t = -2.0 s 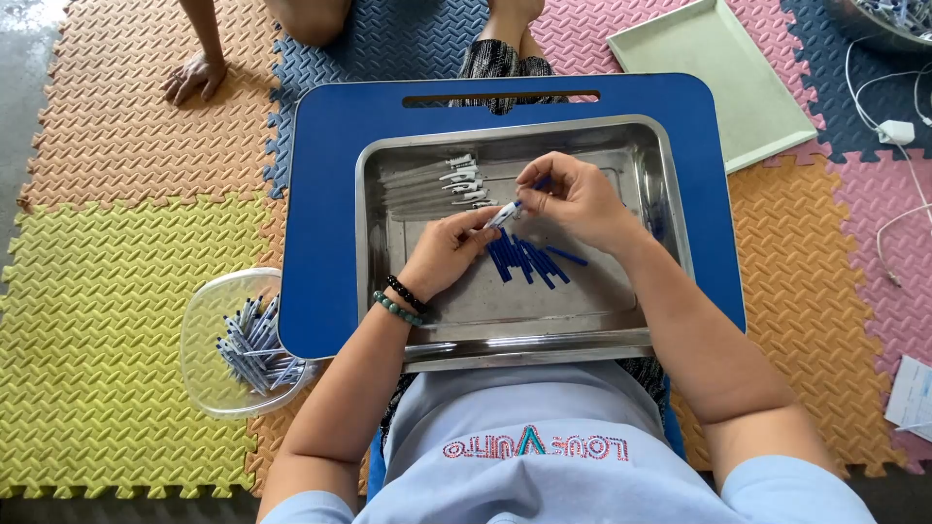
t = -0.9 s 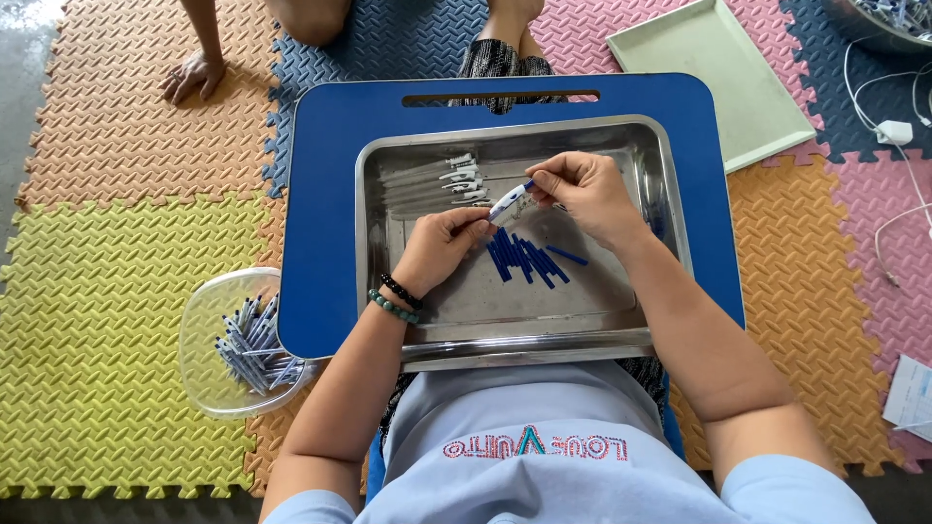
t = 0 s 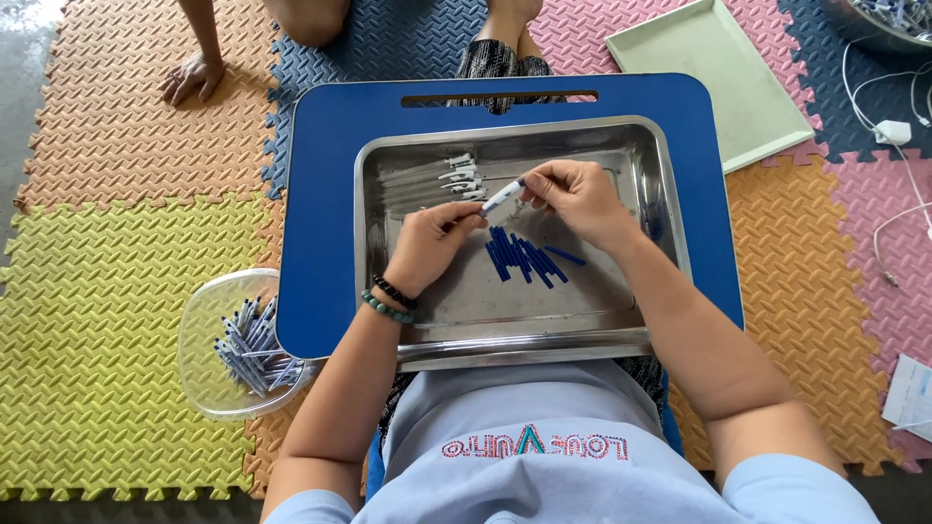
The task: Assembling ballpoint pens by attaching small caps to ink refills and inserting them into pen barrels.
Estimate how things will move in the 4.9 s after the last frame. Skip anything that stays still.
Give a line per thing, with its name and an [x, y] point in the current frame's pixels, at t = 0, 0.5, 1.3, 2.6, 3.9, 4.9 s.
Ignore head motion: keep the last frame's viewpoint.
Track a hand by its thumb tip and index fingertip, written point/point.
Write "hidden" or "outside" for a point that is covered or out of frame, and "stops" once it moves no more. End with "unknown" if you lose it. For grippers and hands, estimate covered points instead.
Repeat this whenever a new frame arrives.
clear pen barrel with white clip: [486, 207] [260, 285] hidden hidden hidden hidden
clear pen barrel with white clip: hidden [438, 215] [452, 223] [480, 224] stops
short blue pen cap tube: [565, 255] [565, 255] [565, 255] [565, 255] [565, 255] [535, 199]
left hand: [476, 220]/[483, 205] [261, 300]/[253, 295] [450, 229]/[454, 215] [475, 228]/[485, 214] stops
right hand: [526, 175]/[523, 189] [499, 214]/[506, 210] [513, 198]/[507, 188] [548, 193]/[543, 181] [535, 202]/[534, 198] [540, 207]/[539, 201]

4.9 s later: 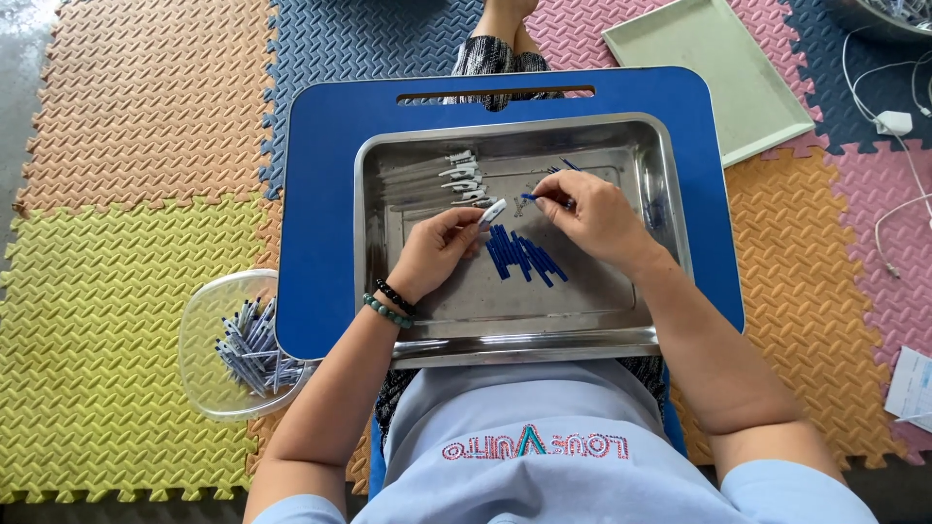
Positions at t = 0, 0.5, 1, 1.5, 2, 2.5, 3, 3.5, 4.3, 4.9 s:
clear pen barrel with white clip: [481, 223] [487, 230] [484, 228] [487, 230] [488, 223] [487, 223] [491, 225] [493, 227] [270, 244] hidden
left hand: [475, 227]/[484, 215] [481, 233]/[491, 221] [477, 230]/[488, 217] [481, 232]/[492, 220] [475, 232]/[485, 223] [476, 233]/[486, 224] [480, 233]/[489, 225] [484, 236]/[491, 228] [271, 254]/[268, 247] [415, 199]/[421, 193]
right hand: [538, 204]/[538, 198] [526, 208]/[523, 205] [535, 206]/[535, 203] [517, 217]/[523, 219] [525, 207]/[524, 211] [524, 201]/[531, 218] [524, 200]/[533, 224] [526, 192]/[543, 235] [545, 192]/[547, 191] [542, 194]/[539, 186]

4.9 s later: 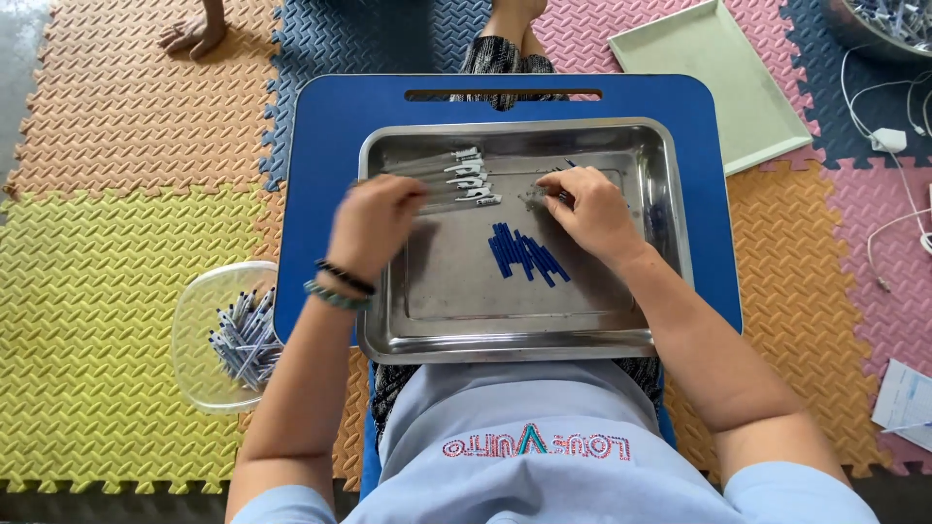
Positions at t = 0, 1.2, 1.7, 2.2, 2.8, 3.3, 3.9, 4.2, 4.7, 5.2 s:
clear pen barrel with white clip: [451, 205] [500, 210] [498, 206] [496, 209] [491, 204] [500, 212] [490, 209] [480, 197] [477, 195] [485, 204]
small metal spring: hidden [513, 216] [508, 220] [506, 216] [521, 197] [533, 184] hidden hidden hidden hidden
left hand: [419, 197]/[425, 192] [503, 222]/[493, 199] [502, 225]/[491, 199] [500, 220]/[486, 197] [498, 216]/[485, 194] [498, 226]/[498, 202] [491, 221]/[490, 197] [483, 215]/[478, 190] [482, 208]/[474, 190] [485, 218]/[482, 201]
right hand: [544, 199]/[542, 190] [519, 216]/[514, 196] [519, 217]/[513, 197] [516, 216]/[515, 200] [523, 201]/[524, 188] [542, 180]/[537, 179] [532, 191]/[532, 185] [511, 288]/[524, 268] [575, 203]/[572, 188] [584, 209]/[588, 203]

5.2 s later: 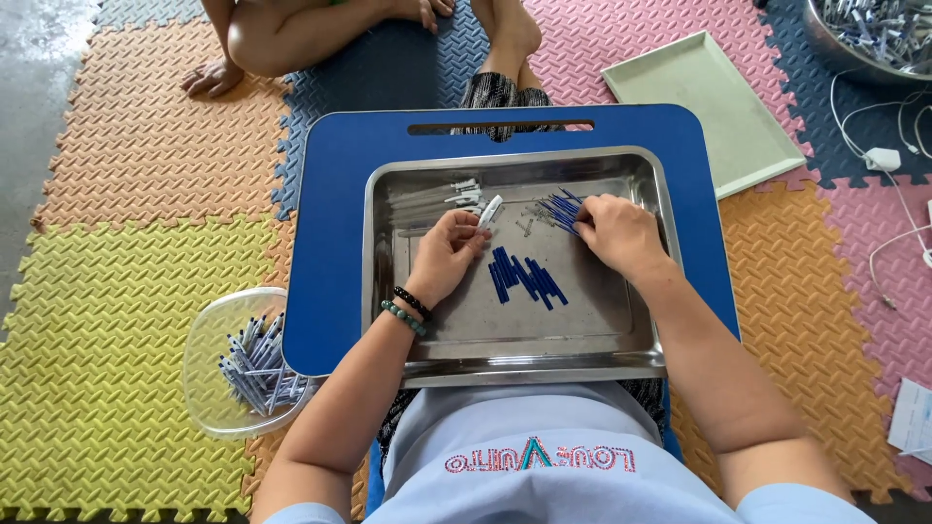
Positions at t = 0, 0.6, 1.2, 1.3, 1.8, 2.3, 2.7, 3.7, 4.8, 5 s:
clear pen barrel with white clip: [482, 224] [481, 231] [484, 234] [485, 233] [486, 237] [500, 252] [477, 224] [495, 261] [491, 240] [493, 243]
left hand: [484, 238]/[480, 222] [480, 243]/[486, 224] [484, 246]/[490, 226] [484, 247]/[490, 225] [486, 251]/[494, 232] [496, 263]/[505, 245] [475, 237]/[478, 212] [492, 278]/[507, 223] [488, 246]/[499, 231] [489, 249]/[499, 233]
right hand: [581, 226]/[585, 220] [559, 205]/[558, 201] [560, 202]/[557, 199] [559, 201]/[556, 200] [557, 204]/[553, 202] [531, 229]/[513, 224] [525, 290]/[543, 272] [530, 232]/[525, 224] [539, 220]/[538, 207] [537, 227]/[540, 227]

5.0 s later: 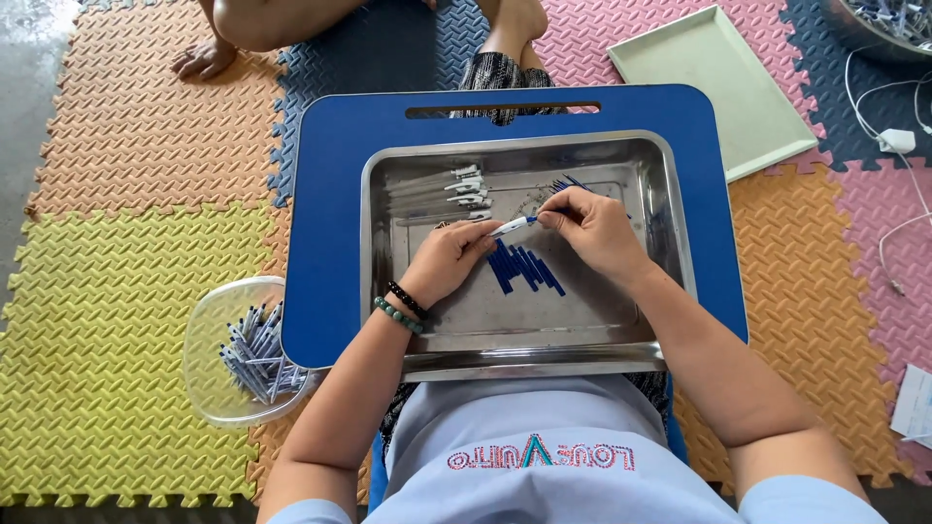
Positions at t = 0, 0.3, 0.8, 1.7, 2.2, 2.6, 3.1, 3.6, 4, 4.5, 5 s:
clear pen barrel with white clip: [494, 233] [495, 236] [495, 231] [497, 230] [498, 230] [497, 227] [268, 273] hidden hidden hidden hidden
clear pen barrel with white clip: hidden hidden hidden [443, 221] [443, 221] [443, 221] [443, 221] [443, 221] [443, 221] [446, 241] [500, 241]
left hand: [490, 238]/[500, 222] [492, 241]/[504, 227] [491, 235]/[501, 221] [485, 235]/[495, 226] [484, 236]/[495, 230] [482, 235]/[493, 228] [267, 287]/[264, 282] [226, 305]/[210, 293] [419, 226]/[424, 207] [443, 240]/[438, 233] [497, 249]/[505, 234]
right hand: [540, 216]/[543, 215] [533, 226]/[534, 222] [535, 217]/[536, 210] [540, 216]/[537, 226] [539, 217]/[538, 218] [539, 213]/[534, 210] [522, 225]/[528, 216] [531, 220]/[530, 216] [534, 218]/[531, 207] [536, 220]/[529, 207] [545, 195]/[551, 187]

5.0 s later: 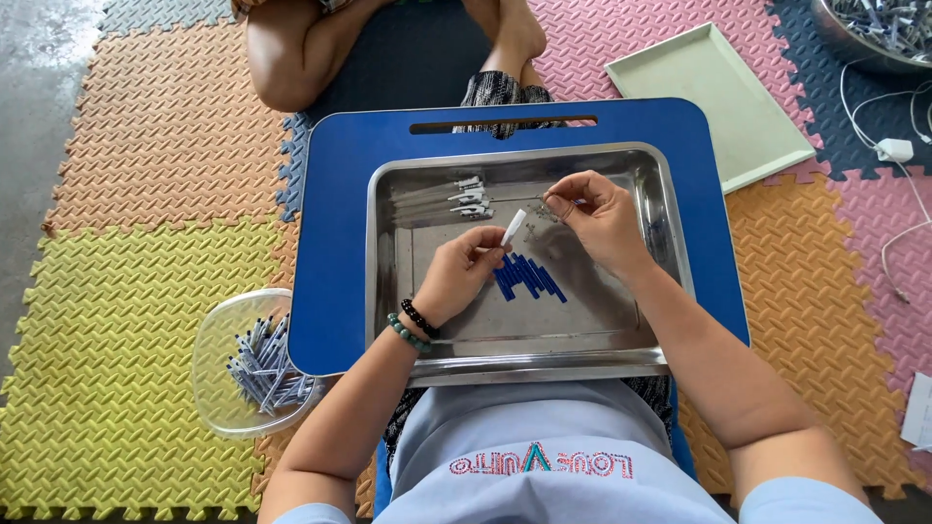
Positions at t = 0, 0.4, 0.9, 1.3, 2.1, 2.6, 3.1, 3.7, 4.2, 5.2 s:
clear pen barrel with white clip: [502, 245] [506, 249] [505, 251] [489, 238] [480, 233] [479, 229] [490, 239] [470, 218] [471, 225] [485, 244]
short blue pen cap tube: hidden hidden hidden hidden hidden hidden hidden hidden [510, 238] [529, 203]
left hand: [499, 252]/[507, 238] [501, 259]/[508, 243] [502, 261]/[511, 244] [486, 248]/[494, 229] [477, 245]/[486, 229] [475, 240]/[487, 220] [481, 248]/[495, 230] [465, 219]/[468, 190] [471, 226]/[476, 196] [487, 251]/[493, 208]
right hand: [547, 199]/[553, 191] [533, 211]/[540, 203] [535, 218]/[537, 210] [556, 203]/[559, 198] [586, 223]/[592, 217] [549, 202]/[544, 201] [544, 200]/[541, 199] [519, 287]/[529, 247] [521, 247]/[523, 234] [542, 211]/[530, 202]

